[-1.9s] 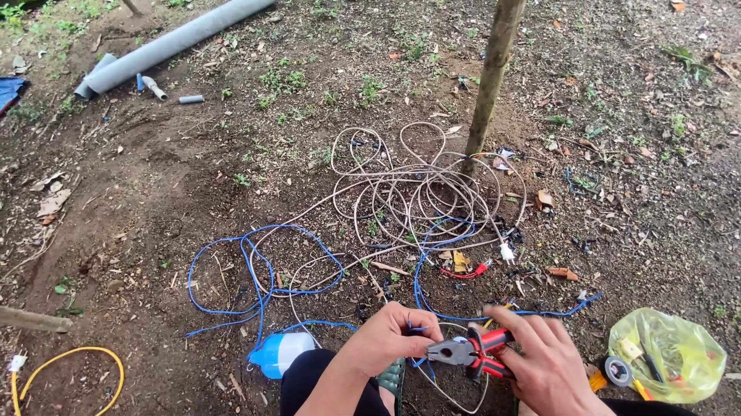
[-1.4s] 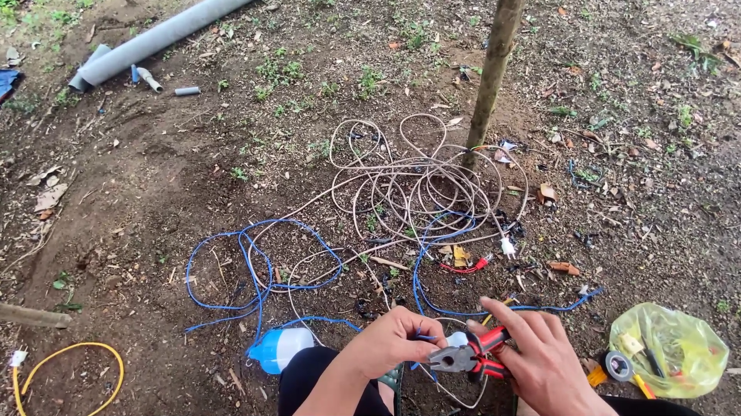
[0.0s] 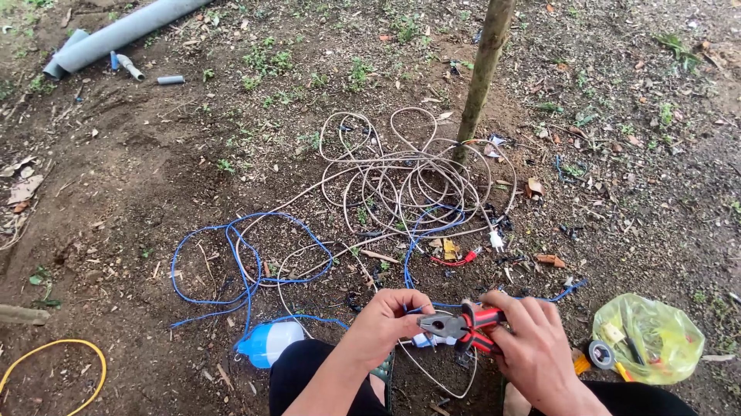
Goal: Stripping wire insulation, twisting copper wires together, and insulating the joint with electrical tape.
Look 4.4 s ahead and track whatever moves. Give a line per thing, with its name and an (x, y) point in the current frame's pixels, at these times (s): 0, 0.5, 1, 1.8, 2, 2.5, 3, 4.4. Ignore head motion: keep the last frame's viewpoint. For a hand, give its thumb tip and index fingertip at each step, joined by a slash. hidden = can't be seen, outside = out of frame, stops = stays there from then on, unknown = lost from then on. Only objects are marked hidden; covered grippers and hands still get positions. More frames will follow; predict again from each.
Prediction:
red-handled pliers: (463, 327) (465, 320) (467, 323) (520, 306) (594, 255) (723, 304) (606, 391) hidden
blue electrical wires: (416, 312) (416, 308) (417, 310) (426, 317) (423, 300) (426, 287) (425, 277) (454, 246)
left hand: (431, 321)/(430, 319) (438, 306)/(437, 314) (442, 315)/(439, 322) (445, 325)/(445, 328) (432, 298)/(441, 299) (425, 288)/(438, 276) (427, 285)/(435, 267) (438, 247)/(436, 215)
right hand: (499, 334)/(492, 331) (481, 334)/(484, 333) (487, 337)/(490, 329) (499, 321)/(486, 303) (549, 292)/(544, 257) (680, 320)/(678, 300) (587, 402)/(587, 399) (484, 246)/(467, 240)

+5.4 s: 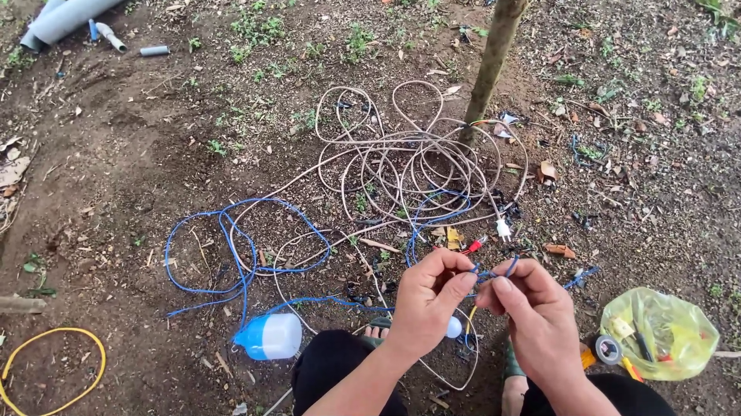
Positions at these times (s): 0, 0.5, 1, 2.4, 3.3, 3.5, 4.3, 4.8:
blue electrical wires: (485, 275) (487, 281) (489, 286) (483, 302) (476, 312) (475, 317) (473, 316) (477, 332)
left hand: (473, 277)/(473, 274) (479, 284)/(483, 276) (485, 289)/(484, 284) (470, 303)/(468, 310) (473, 326)/(476, 315) (475, 329)/(475, 324) (475, 325)/(472, 321) (476, 339)/(469, 333)
right hand: (498, 281)/(495, 278) (498, 283)/(495, 278) (496, 286)/(497, 284) (499, 294)/(489, 286) (491, 313)/(479, 310) (483, 322)/(481, 317) (494, 323)/(478, 309) (501, 329)/(484, 328)

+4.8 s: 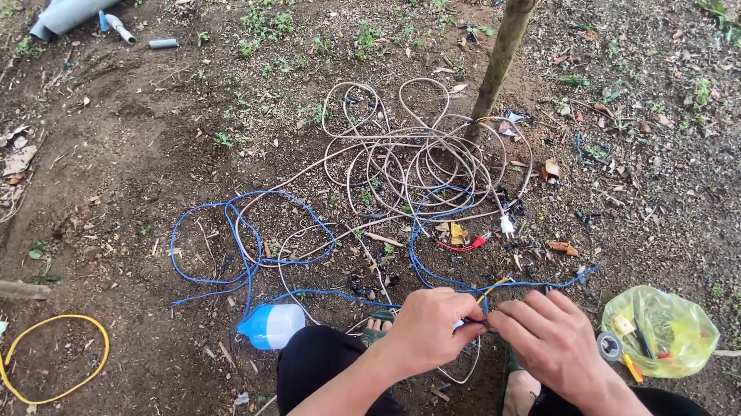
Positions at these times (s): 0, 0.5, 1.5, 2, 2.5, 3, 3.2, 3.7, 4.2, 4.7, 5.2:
red-handled pliers: hidden (564, 316) (564, 316) (564, 316) (564, 316) (564, 316) (564, 316) (555, 318) (555, 316) (560, 330) (646, 289)
blue electrical wires: (484, 321) (489, 333) (487, 319) (483, 314) (486, 316) (494, 323) (473, 296) (453, 272) (453, 277) (453, 274) (439, 282)
left hand: (482, 328)/(476, 322) (481, 336)/(465, 344) (481, 321)/(478, 319) (476, 316)/(477, 313) (482, 320)/(479, 316) (493, 322)/(489, 321) (462, 299)/(462, 296) (442, 273)/(439, 270) (444, 275)/(440, 272) (446, 276)/(445, 277) (446, 284)/(443, 285)
right hand: (507, 318)/(490, 317) (489, 344)/(506, 360) (505, 319)/(523, 288) (497, 322)/(490, 310) (500, 324)/(493, 312) (513, 332)/(506, 321) (674, 307)/(674, 291) (555, 332)/(558, 340) (552, 326)/(560, 345) (563, 360)/(566, 341) (650, 349)/(621, 328)

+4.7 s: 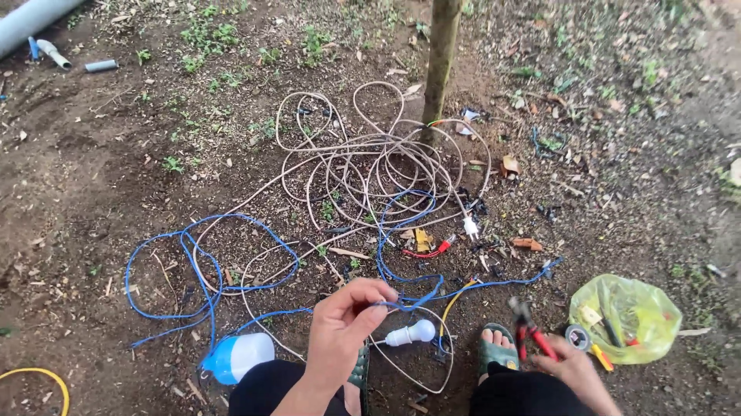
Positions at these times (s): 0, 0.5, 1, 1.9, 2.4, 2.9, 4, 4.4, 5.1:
red-handled pliers: (527, 329) (508, 404) (412, 341) (396, 369) (411, 360) (427, 383) (427, 378) (441, 388) (431, 349)
blue electrical wires: (391, 305) (374, 319) (369, 336) (369, 354) (377, 347) (388, 349) (390, 361) (402, 362) (386, 330)
left hand: (384, 308)/(383, 310) (381, 320)/(377, 323) (366, 347)/(372, 351) (367, 364)/(373, 372) (375, 352)/(377, 354) (381, 348)/(370, 363) (387, 366)/(393, 370) (389, 359)/(382, 377) (384, 336)/(386, 336)
right hand: (532, 359)/(534, 339) (581, 379)/(550, 360) (469, 333)/(470, 317) (456, 348)/(464, 331) (477, 351)/(475, 342) (466, 409)/(451, 401) (490, 358)/(482, 353) (477, 406)/(472, 406) (494, 350)/(479, 337)

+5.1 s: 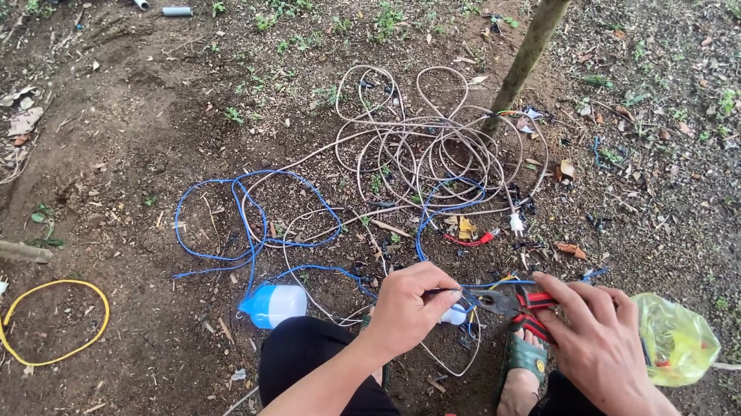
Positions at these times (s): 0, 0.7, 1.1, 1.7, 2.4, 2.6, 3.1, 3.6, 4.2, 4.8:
red-handled pliers: (519, 306) (492, 326) (494, 326) (497, 330) (496, 334) (497, 335) (491, 331) (509, 313) (503, 318) (496, 317)
blue electrical wires: (460, 289) (457, 274) (470, 278) (475, 279) (464, 285) (464, 284) (460, 283) (456, 283) (456, 291) (452, 290)
left hand: (457, 295)/(459, 295) (455, 279)/(463, 266) (461, 283)/(477, 267) (464, 282)/(479, 265) (464, 291)/(473, 280) (462, 292)/(473, 277) (459, 288)/(467, 257) (446, 289)/(458, 267) (445, 301)/(458, 287) (442, 304)/(457, 284)
right hand: (554, 332)/(541, 317) (504, 376)/(475, 341) (510, 377)/(468, 335) (507, 382)/(464, 341) (513, 389)/(474, 357) (504, 383)/(476, 365) (503, 382)/(469, 346) (527, 351)/(524, 321) (524, 327)/(516, 308) (514, 329)/(511, 310)

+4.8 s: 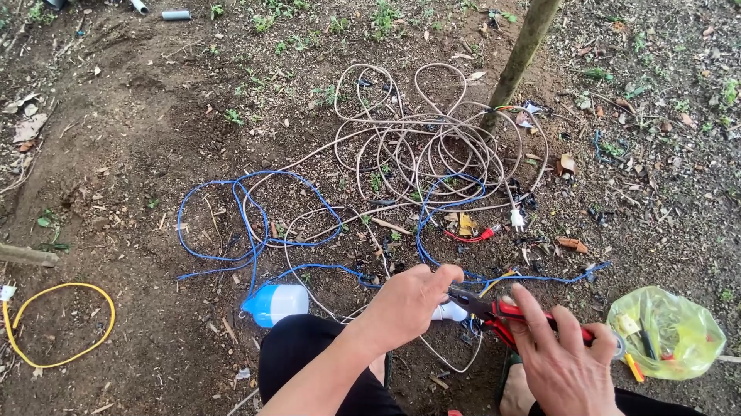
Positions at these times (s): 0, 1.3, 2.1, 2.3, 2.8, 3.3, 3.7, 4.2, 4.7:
red-handled pliers: (496, 312) (487, 314) (508, 319) (511, 317) (533, 306) (740, 270) (673, 355) (668, 344) (668, 344)
blue electrical wires: (452, 285) (446, 286) (451, 286) (459, 288) (457, 284) (437, 278) (436, 261) (449, 269) (458, 255)
roll of black electrical tape: (617, 346) (617, 346) (617, 346) (617, 346) (617, 346) (617, 346) (617, 346) (617, 346) (607, 291)
left hand: (442, 300)/(457, 280) (437, 294)/(424, 309) (438, 289)/(447, 289) (453, 298)/(460, 294) (445, 288)/(452, 286) (433, 279)/(433, 279) (426, 271)/(436, 268) (440, 267)/(447, 276) (448, 260)/(459, 264)
right hand: (514, 323)/(511, 304) (526, 335)/(514, 323) (510, 357)/(513, 332) (515, 354)/(522, 332) (523, 346)/(521, 313) (694, 305)/(700, 271) (640, 368)/(650, 391) (613, 354)/(622, 352) (617, 306)/(605, 302)

